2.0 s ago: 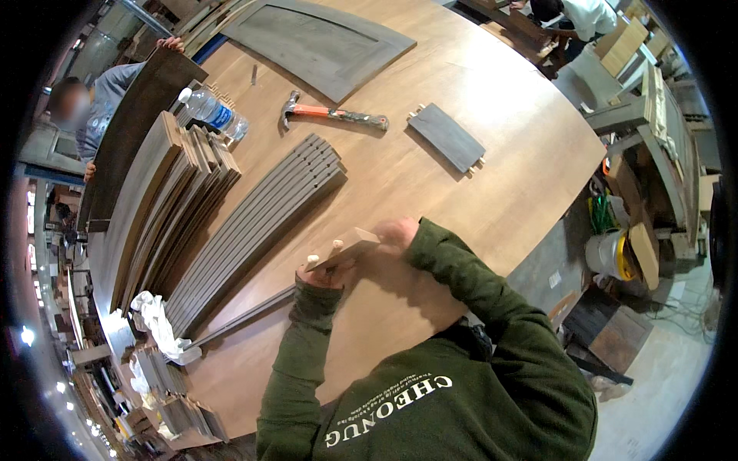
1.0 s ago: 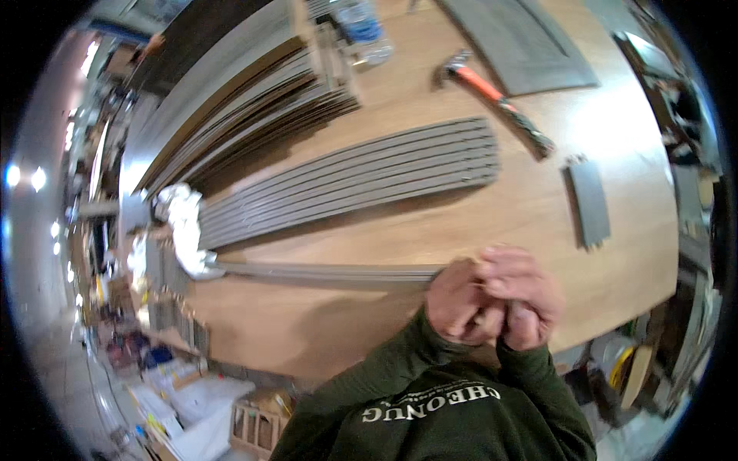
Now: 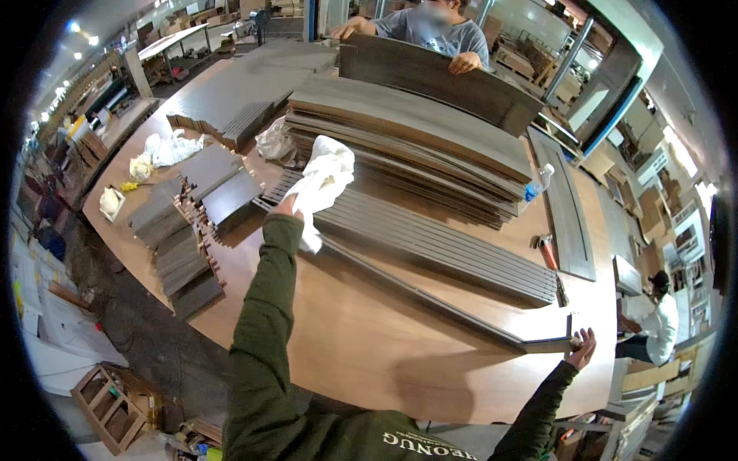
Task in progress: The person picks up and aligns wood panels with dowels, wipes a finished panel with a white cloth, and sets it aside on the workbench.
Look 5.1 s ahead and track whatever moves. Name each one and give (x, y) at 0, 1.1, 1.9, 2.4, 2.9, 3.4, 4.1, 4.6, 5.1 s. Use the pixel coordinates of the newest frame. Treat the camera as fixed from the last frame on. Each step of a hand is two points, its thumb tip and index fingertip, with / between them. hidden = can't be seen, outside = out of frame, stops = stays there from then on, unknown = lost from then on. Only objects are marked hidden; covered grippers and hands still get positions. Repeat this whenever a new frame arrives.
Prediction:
short gray rail with dowels: (549, 345) (559, 353) (567, 358) (568, 359) (567, 357) (584, 350) (592, 357) stops
thin wide gray wood panel: (421, 119) (422, 120) (419, 126) (419, 128) (422, 127) (492, 206) (475, 297) (478, 307) (461, 325)
white cloth: (322, 184) (348, 177) stops
left hand: (298, 210)/(290, 190) (398, 143)/(396, 123) (367, 128)/(378, 115) (378, 141)/(382, 131) (382, 103)/(381, 101) (386, 133)/(384, 129) (399, 231)/(390, 222) (395, 259)/(391, 248) (373, 286)/(386, 278)
right hand: (591, 340)/(590, 329) (554, 351)/(576, 352) (545, 344)/(576, 348) (543, 347)/(575, 350) (542, 346)/(573, 349) (546, 335)/(581, 327) (553, 341)/(577, 329) (559, 335)/(576, 330) (567, 328)/(578, 330)

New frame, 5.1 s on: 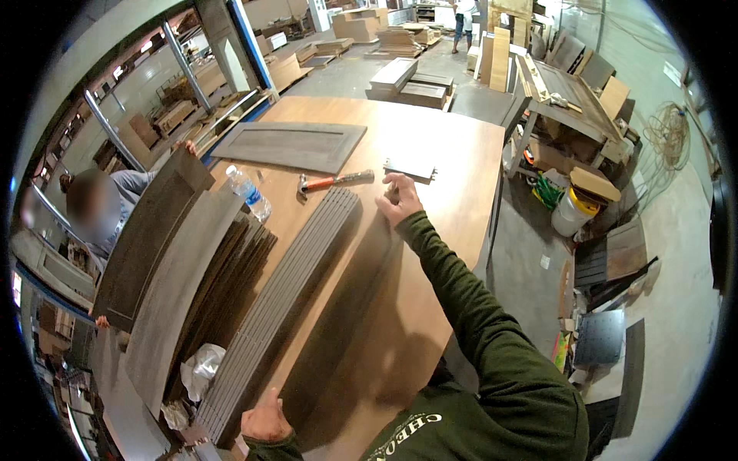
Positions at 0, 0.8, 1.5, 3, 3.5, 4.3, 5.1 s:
short gray rail with dowels: (392, 207) (390, 203) (406, 174) stops
thin wide gray wood panel: (337, 323) (333, 348) (303, 377) (298, 376) (305, 363) (313, 360) (307, 368)
short gray rail with dowels: hidden hidden outside outside outside (239, 454) (243, 458)
left hand: (276, 402)/(270, 391) outside (299, 439)/(271, 448) outside outside (242, 449)/(233, 451) (258, 457)/(225, 457)
right hand: (378, 199)/(386, 182) (396, 185)/(397, 168) (297, 343)/(269, 317) (301, 375)/(298, 359) (306, 369)/(300, 361) (306, 372)/(301, 363) (304, 377)/(299, 367)

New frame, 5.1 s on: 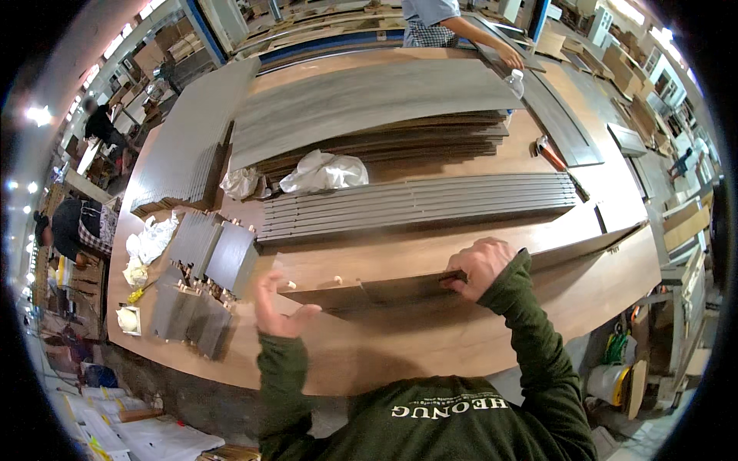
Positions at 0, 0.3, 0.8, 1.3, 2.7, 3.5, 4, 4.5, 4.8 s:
thin wide gray wood panel: (467, 280) (464, 278) (456, 297) (461, 304) (478, 292) (500, 294) (480, 267) (480, 226) (493, 225)
short gray rail with dowels: (323, 296) (340, 290) (327, 288) (329, 296) (332, 321) (332, 321) (332, 321) hidden hidden
long grooved gray stile: hidden hidden hidden hidden (441, 223) (417, 244) (441, 238) (564, 183) (580, 194)
left hand: (322, 302)/(281, 269) (330, 307)/(322, 275) (319, 306)/(323, 287) (319, 315)/(330, 294) (327, 306)/(323, 283) (346, 269)/(334, 248) (322, 276)/(317, 241) (341, 258)/(337, 216) (403, 263)/(417, 216)
right hand: (455, 282)/(461, 272) (453, 281)/(461, 271) (450, 282)/(456, 278) (458, 286)/(458, 281) (466, 306)/(465, 301) (470, 311)/(470, 303) (509, 281)/(516, 268) (518, 252)/(532, 236) (517, 259)/(534, 240)

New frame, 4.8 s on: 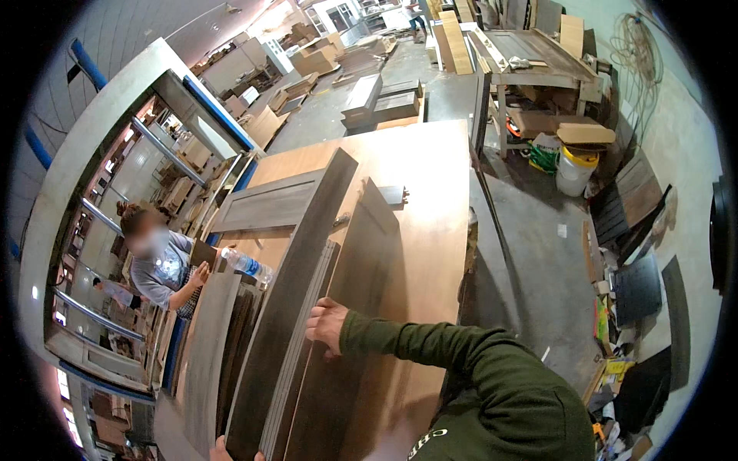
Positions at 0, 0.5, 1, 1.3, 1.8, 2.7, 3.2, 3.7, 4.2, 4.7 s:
thin wide gray wood panel: (344, 317) (348, 310) (349, 308) (349, 308) (354, 318) (345, 336) stops
long grooved gray stile: (288, 288) (295, 303) (300, 307) (300, 306) (305, 312) (306, 318) (309, 310) (313, 298) (308, 307) (318, 303)
left hand: (255, 452)/(229, 438) (263, 449)/(243, 436) (266, 451)/(242, 437) (264, 449)/(239, 438) (273, 453)/(238, 439) (272, 459)/(241, 446) outside/(243, 446) (271, 449)/(242, 436) (277, 454)/(248, 442) (280, 454)/(257, 440)
right hand: (330, 354)/(320, 336) (330, 351)/(313, 333) (333, 354)/(317, 334) (329, 356)/(318, 336) (336, 358)/(312, 338) (368, 194)/(380, 171) (345, 157)/(347, 155) (345, 160)/(348, 157) (291, 88)/(293, 83) (282, 155)/(300, 154)

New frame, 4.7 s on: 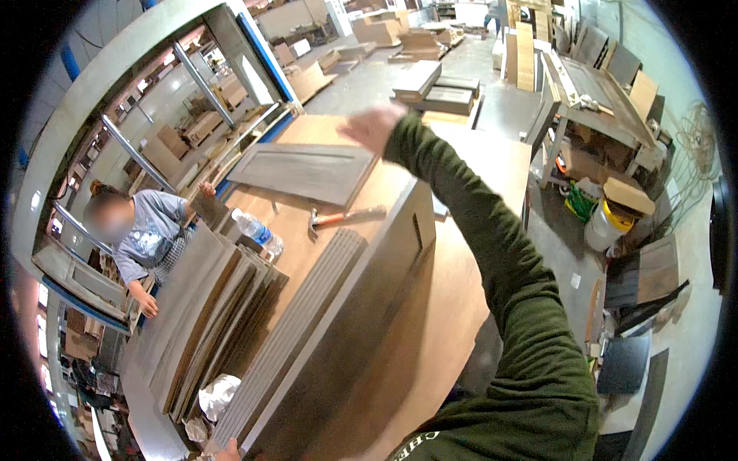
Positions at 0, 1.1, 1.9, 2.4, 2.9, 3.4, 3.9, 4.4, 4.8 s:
short gray rail with dowels: (424, 226) (424, 226) (424, 226) (433, 223) (487, 280) (505, 276) (420, 268) (425, 279) (414, 288)
long grooved gray stile: (359, 348) (359, 348) (359, 348) (363, 352) (367, 356) (383, 357) (291, 305) (328, 335) (342, 357)
thin wide gray wood panel: (349, 337) (349, 337) (349, 337) (354, 353) (402, 380) (424, 378) (334, 354) (354, 366) (361, 371)
short gray rail with dowels: hidden outside outside (289, 455) outside outside hidden hidden hidden
long grooved gray stile: (329, 313) (260, 443) (277, 422) (302, 414) outside (424, 459) (367, 403) (381, 398) (383, 393)
left hand: (252, 459)/(231, 442) outside/(245, 459) (263, 456)/(254, 452) (287, 458)/(270, 449) outside (353, 434)/(322, 416) outside outside (329, 437)/(291, 431)
right hand: (334, 134)/(356, 138) outside/(233, 443) (177, 439)/(179, 429) (302, 375)/(310, 354) (416, 420)/(412, 409) (428, 418)/(411, 411) (360, 452)/(361, 437) (420, 268)/(417, 256) (414, 290)/(412, 261)

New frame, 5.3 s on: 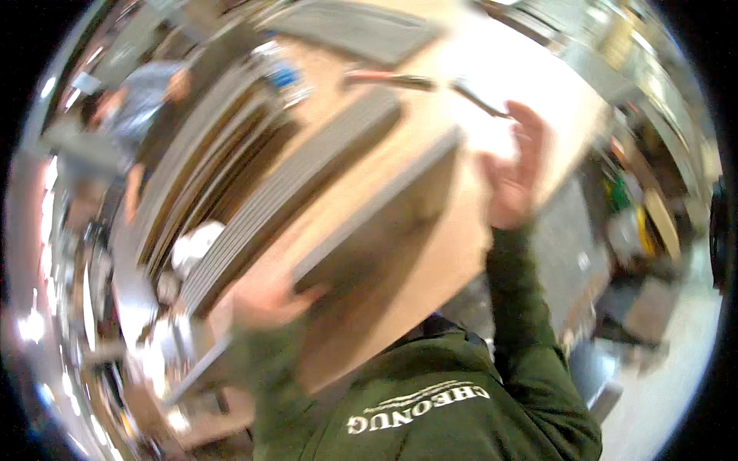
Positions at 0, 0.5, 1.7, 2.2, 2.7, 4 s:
short gray rail with dowels: (438, 190) outside (229, 447) (195, 419) (189, 262) (166, 432)
long grooved gray stile: (323, 254) (224, 381) (217, 344) (237, 350) (233, 346) (181, 356)
thin wide gray wood panel: (346, 277) (257, 389) (240, 362) (252, 356) (270, 356) (213, 372)
short gray rail with dowels: hidden (188, 417) (233, 358) (232, 362) hidden hidden
long grooved gray stile: (349, 326) (306, 377) (273, 368) hidden hidden hidden
white cloth: (196, 247) (196, 247) (196, 247) (196, 247) (210, 256) (201, 357)
left hand: (311, 287)/(276, 259) (256, 359)/(220, 348) (230, 392)/(233, 387) (195, 317)/(190, 311) (210, 254)/(204, 250) (195, 350)/(187, 354)
right hand: (474, 159)/(513, 112) (341, 287)/(380, 240) (250, 350)/(235, 325) (279, 335)/(268, 321) (274, 365)/(258, 349) (215, 339)/(197, 312)

